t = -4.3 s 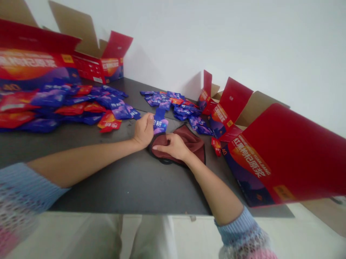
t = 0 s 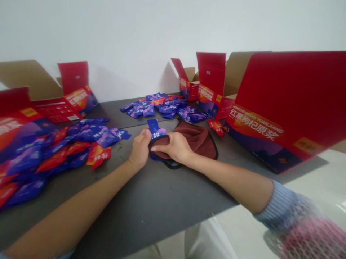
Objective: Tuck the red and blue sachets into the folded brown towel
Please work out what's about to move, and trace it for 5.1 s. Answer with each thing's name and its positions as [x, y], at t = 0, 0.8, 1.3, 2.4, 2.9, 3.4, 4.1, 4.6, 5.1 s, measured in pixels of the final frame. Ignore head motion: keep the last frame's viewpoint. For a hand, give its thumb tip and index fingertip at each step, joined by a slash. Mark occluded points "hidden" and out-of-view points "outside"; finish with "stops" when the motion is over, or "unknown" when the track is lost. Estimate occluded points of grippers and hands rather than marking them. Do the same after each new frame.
blue sachet: [157, 135] [153, 134] [157, 138] [157, 136] [163, 151] [154, 160] [151, 136] [147, 131] [165, 143]
brown towel: [191, 143] [189, 142] [190, 143] [188, 147] [195, 143] [192, 146] [188, 147] [193, 142] [198, 146]
left hand: [149, 129]/[159, 129] [147, 128]/[148, 127] [152, 128]/[160, 130] [149, 128]/[150, 119] [157, 134]/[158, 119] [151, 128]/[156, 121] [143, 128]/[139, 146] unknown
right hand: [151, 148]/[161, 144] [151, 155]/[157, 135] [151, 151]/[158, 138] [146, 157]/[158, 146] [160, 130]/[170, 120] [150, 149]/[156, 134] [146, 159]/[153, 141] [156, 149]/[156, 145] [179, 155]/[174, 138]

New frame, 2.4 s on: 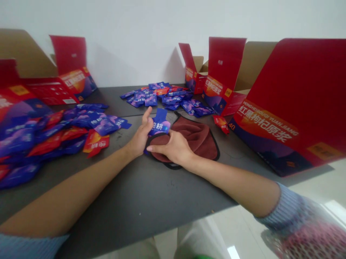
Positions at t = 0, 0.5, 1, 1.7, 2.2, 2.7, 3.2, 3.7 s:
blue sachet: [158, 127] [164, 143] [154, 151] [152, 126] [148, 121] [167, 136] [160, 131] [163, 136]
brown towel: [190, 141] [199, 137] [195, 140] [191, 141] [196, 136] [201, 140] [206, 135] [202, 133]
left hand: [151, 117]/[152, 108] [160, 125]/[161, 109] [153, 117]/[158, 111] [144, 117]/[139, 136] unknown
right hand: [146, 148]/[159, 137] [163, 121]/[174, 110] [151, 140]/[158, 125] [146, 150]/[154, 132] [156, 140]/[157, 137] [180, 149]/[176, 131] [167, 134]/[175, 124] [181, 113]/[184, 114]

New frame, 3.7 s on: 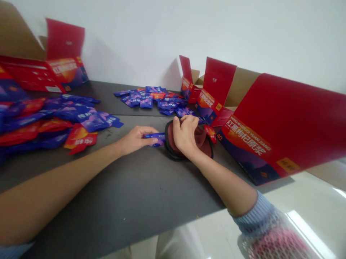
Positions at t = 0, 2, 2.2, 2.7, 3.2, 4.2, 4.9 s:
blue sachet: [156, 139] [150, 131] [151, 133] [157, 145] [160, 138] [156, 140] [158, 131]
brown towel: [194, 140] [188, 137] [189, 139] [197, 140] [191, 129] [191, 141] [187, 145]
left hand: [160, 141]/[161, 140] [152, 127]/[152, 127] [153, 128]/[152, 129] [164, 147]/[162, 147] [164, 138]/[164, 140] [160, 135]/[164, 132] [160, 134]/[162, 132]
right hand: [176, 119]/[179, 120] [160, 124]/[167, 125] [156, 129]/[166, 125] [158, 121]/[162, 135] [215, 99]/[197, 107] [168, 127]/[162, 119] [154, 140]/[152, 137]

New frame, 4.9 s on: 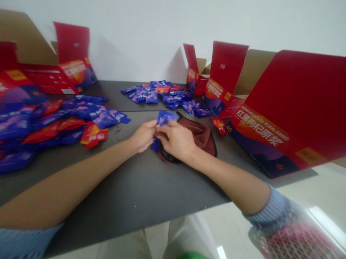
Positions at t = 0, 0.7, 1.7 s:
blue sachet: [164, 124] [161, 123] [160, 136]
left hand: [166, 128]/[167, 126] [157, 120]/[161, 125] [163, 131]/[163, 130]
right hand: [160, 134]/[158, 131] [153, 146]/[151, 146] [162, 126]/[158, 125]

